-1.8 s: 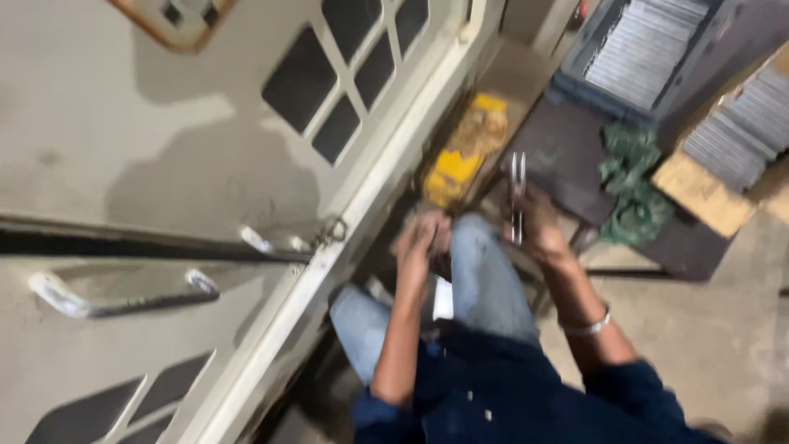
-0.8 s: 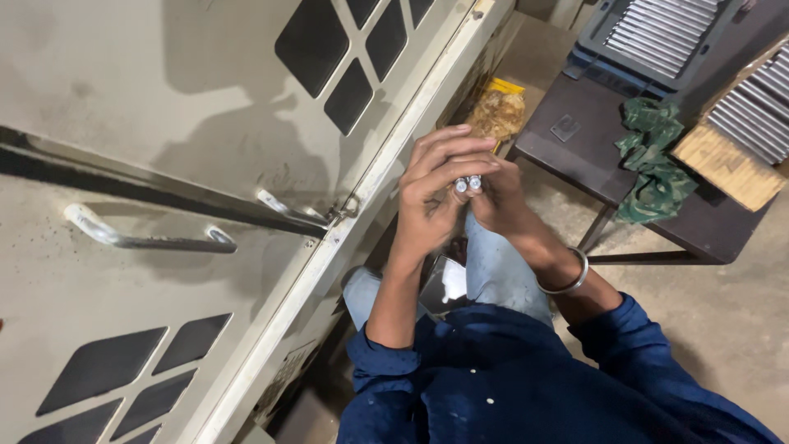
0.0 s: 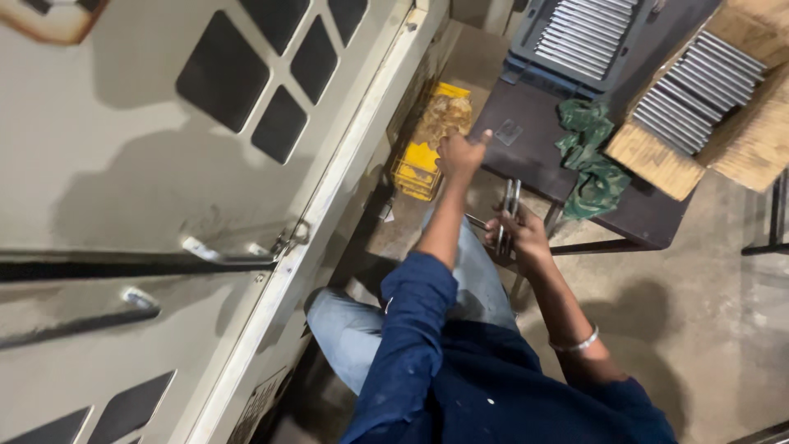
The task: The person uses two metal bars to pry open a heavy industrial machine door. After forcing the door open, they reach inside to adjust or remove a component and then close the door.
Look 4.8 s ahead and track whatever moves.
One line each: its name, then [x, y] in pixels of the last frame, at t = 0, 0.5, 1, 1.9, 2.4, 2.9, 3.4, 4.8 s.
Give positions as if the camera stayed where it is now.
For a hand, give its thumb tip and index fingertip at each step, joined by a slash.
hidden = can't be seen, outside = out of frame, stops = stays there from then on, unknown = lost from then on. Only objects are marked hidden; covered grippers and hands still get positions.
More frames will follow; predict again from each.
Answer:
pair of shiny metal rods: [508, 218] [538, 223] [477, 210] [365, 272] [363, 263] [389, 307] [362, 254] [385, 239]
small slotted metal gauge plate: [508, 132] [504, 119] [392, 186] [302, 318] [305, 310] [266, 266] [321, 279] [318, 232]
left hand: [492, 133]/[453, 126] [502, 128]/[470, 128] [396, 177]/[409, 171] [331, 231]/[326, 221] [337, 229]/[334, 220] [317, 219]/[305, 214] [338, 211]/[336, 206] [343, 198]/[327, 187]
right hand: [505, 212]/[497, 208] [535, 219]/[526, 215] [471, 210]/[466, 220] [355, 287]/[365, 279] [349, 275]/[363, 275] [373, 294]/[374, 287] [348, 267]/[353, 268] [380, 246]/[381, 240]

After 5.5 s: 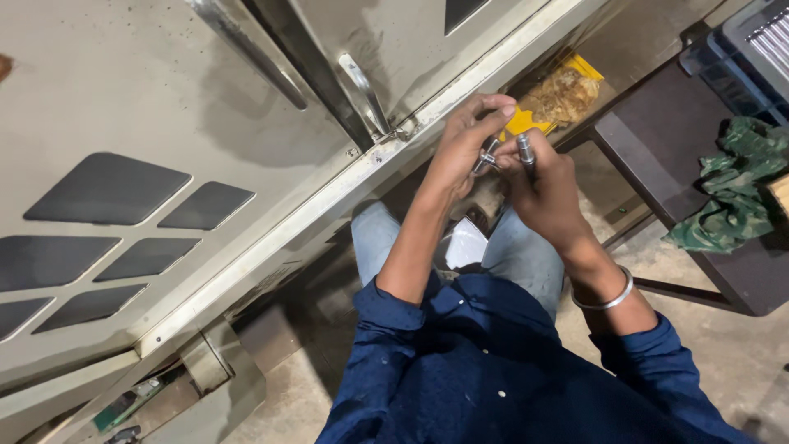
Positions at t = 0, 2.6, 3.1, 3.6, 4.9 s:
small slotted metal gauge plate: [486, 157] [655, 173] stops
left hand: [507, 108]/[510, 102] [664, 157]/[651, 147] [640, 148]/[636, 147] [508, 195]/[507, 189] [287, 138]/[249, 112]

